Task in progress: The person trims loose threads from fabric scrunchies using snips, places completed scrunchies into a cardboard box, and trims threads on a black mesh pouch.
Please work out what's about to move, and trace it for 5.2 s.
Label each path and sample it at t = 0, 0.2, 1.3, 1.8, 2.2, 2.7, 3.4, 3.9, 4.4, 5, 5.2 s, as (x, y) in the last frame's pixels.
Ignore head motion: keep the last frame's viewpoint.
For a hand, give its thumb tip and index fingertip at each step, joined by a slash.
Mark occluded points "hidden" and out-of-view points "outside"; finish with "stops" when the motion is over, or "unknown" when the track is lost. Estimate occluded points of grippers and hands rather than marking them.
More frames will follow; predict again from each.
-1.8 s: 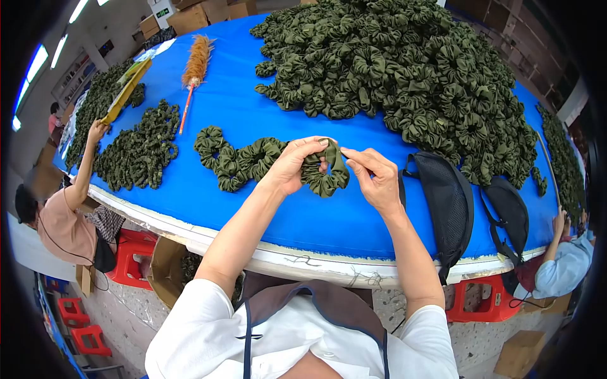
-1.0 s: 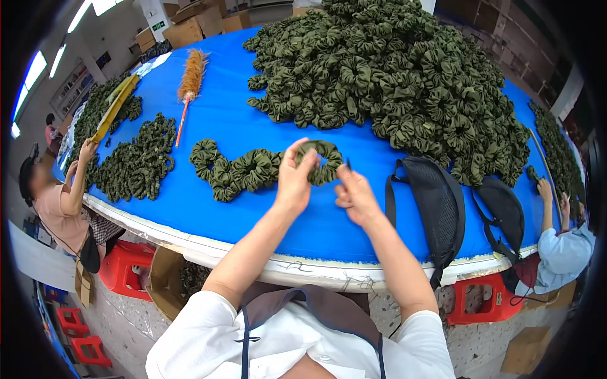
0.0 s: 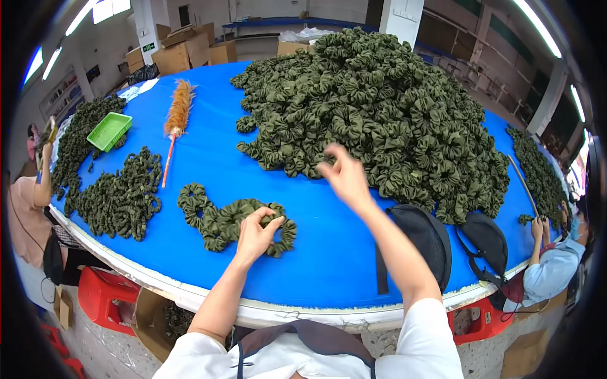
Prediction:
thread snips with red handle: hidden hidden hidden hidden hidden (342, 210) (329, 224) (330, 227) (332, 226) stops
olive green scrunchie: (278, 233) (266, 225) (257, 223) stops
olive green scrunchie: hidden (341, 140) (318, 198) (317, 196) (315, 202) (316, 224) (299, 228) (303, 230) (303, 229) (300, 224) (299, 223)
left hand: (281, 222)/(278, 216) (262, 209)/(259, 202) (314, 200)/(315, 190) (312, 196)/(312, 186) (311, 195)/(311, 186) (317, 217)/(318, 207) (299, 220)/(298, 214) (304, 224)/(303, 218) (304, 224)/(303, 217) (302, 226)/(305, 217) (301, 229)/(307, 220)
right hand: (327, 168)/(330, 156) (344, 147)/(347, 137) (337, 181)/(331, 176) (340, 181)/(334, 178) (334, 176)/(329, 171) (331, 216)/(328, 217) (323, 224)/(320, 218) (320, 226)/(320, 215) unknown

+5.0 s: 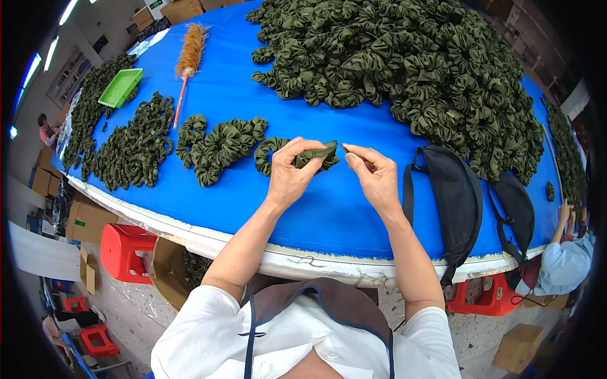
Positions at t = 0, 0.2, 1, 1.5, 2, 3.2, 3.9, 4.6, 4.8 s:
thread snips with red handle: (358, 159) (360, 161) (357, 158) (356, 164) (369, 153) (348, 163) (377, 122) (368, 139) (365, 139)
olive green scrunchie: (318, 156) (317, 155) (318, 155) (319, 157) (319, 158) (324, 179) (276, 152) stops
olive green scrunchie: hidden hidden hidden hidden hidden hidden (359, 114) (340, 155) (339, 156)
left hand: (320, 159)/(323, 148) (319, 163)/(326, 151) (321, 164)/(329, 152) (323, 166)/(330, 157) (322, 155)/(323, 143) (324, 158)/(324, 159) (327, 111)/(329, 104) (350, 139)/(350, 135) (343, 138)/(345, 135)
right hand: (347, 158)/(345, 146) (345, 160)/(343, 150) (346, 158)/(345, 147) (348, 162)/(346, 152) (358, 150)/(356, 142) (331, 170)/(332, 165) (352, 127)/(353, 126) (361, 140)/(356, 133) (353, 139)/(348, 132)

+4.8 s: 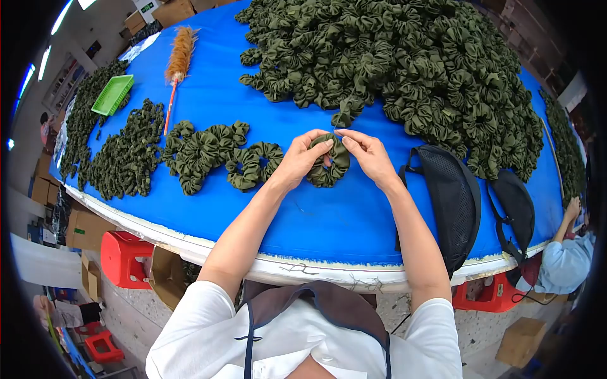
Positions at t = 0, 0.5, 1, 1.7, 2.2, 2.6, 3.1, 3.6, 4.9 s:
thread snips with red handle: (356, 141) (349, 142) (357, 143) (361, 140) (354, 149) (355, 151) (354, 154) (362, 139) (363, 154)
left hand: (331, 143)/(334, 139) (326, 141)/(332, 141) (323, 140)/(327, 141) (317, 139)/(321, 136) (313, 138)/(317, 135) (313, 140)/(319, 136) (315, 142)/(320, 138) (330, 157)/(331, 149) (327, 155)/(332, 150)
right hand: (343, 142)/(338, 135) (337, 141)/(332, 133) (344, 141)/(340, 134) (350, 143)/(347, 134) (341, 154)/(337, 140) (341, 157)/(338, 141) (342, 154)/(340, 141) (349, 145)/(345, 143) (352, 154)/(352, 143)

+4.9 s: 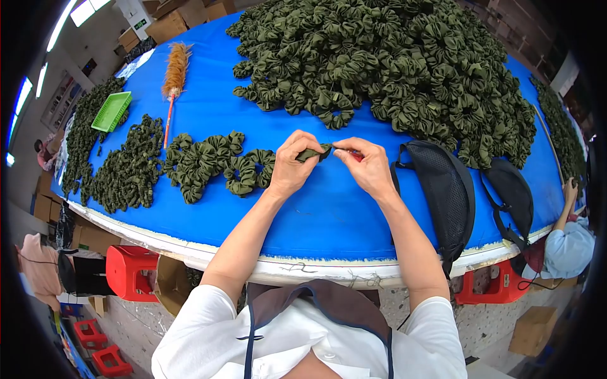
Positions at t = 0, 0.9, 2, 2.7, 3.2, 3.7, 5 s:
olive green scrunchie: (314, 153) (329, 146) (326, 170) (328, 172) (328, 172) (281, 178) (284, 178)
olive green scrunchie: (336, 112) (336, 112) (336, 112) (336, 112) (336, 112) (328, 109) (316, 127)
left hand: (318, 156)/(322, 151) (323, 147)/(318, 133) (316, 142)/(324, 146) (318, 144)/(324, 149) (320, 146)/(326, 149) (280, 162)/(276, 154) (315, 117)/(318, 115)
right hand: (341, 153)/(341, 143) (339, 148)/(336, 150) (336, 155)/(329, 138) (352, 144)/(350, 126) unknown

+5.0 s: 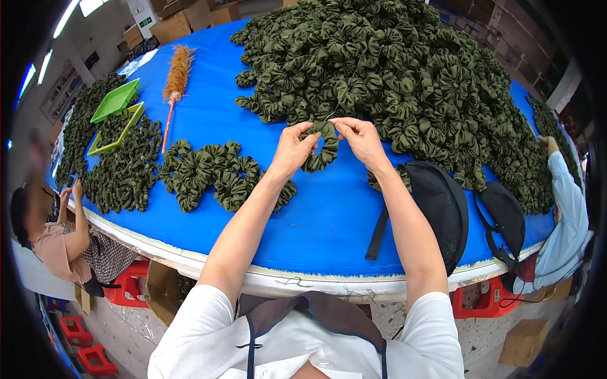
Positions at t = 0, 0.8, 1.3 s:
olive green scrunchie: (320, 146) (314, 163) (309, 183)
left hand: (318, 135)/(321, 133) (315, 147)/(318, 149) (313, 162)/(314, 166)
right hand: (337, 128)/(331, 124) (332, 147)/(328, 138) (372, 141)/(373, 128)

